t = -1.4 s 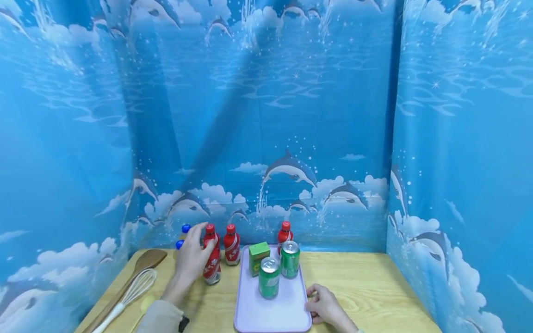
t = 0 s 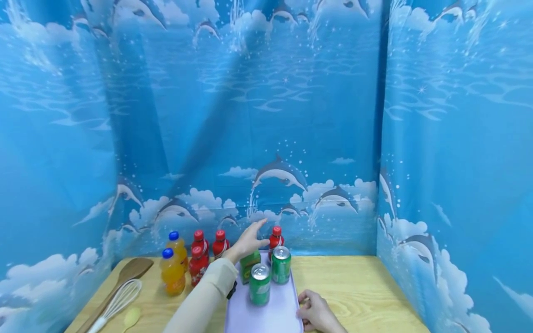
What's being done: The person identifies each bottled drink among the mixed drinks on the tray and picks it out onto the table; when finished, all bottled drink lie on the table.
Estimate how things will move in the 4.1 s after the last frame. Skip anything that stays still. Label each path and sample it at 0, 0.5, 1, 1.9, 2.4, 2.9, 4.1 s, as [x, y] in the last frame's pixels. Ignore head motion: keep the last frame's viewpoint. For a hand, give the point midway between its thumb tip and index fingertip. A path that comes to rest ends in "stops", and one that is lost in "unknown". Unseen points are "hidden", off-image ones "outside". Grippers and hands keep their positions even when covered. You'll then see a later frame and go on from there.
red cola bottle with red cap: [276, 240] [276, 241] [276, 241] [274, 238] [271, 227] [272, 224] [221, 247]
left hand: [268, 230] [273, 239] [275, 239] [274, 236] [271, 221] [271, 217] [223, 239]

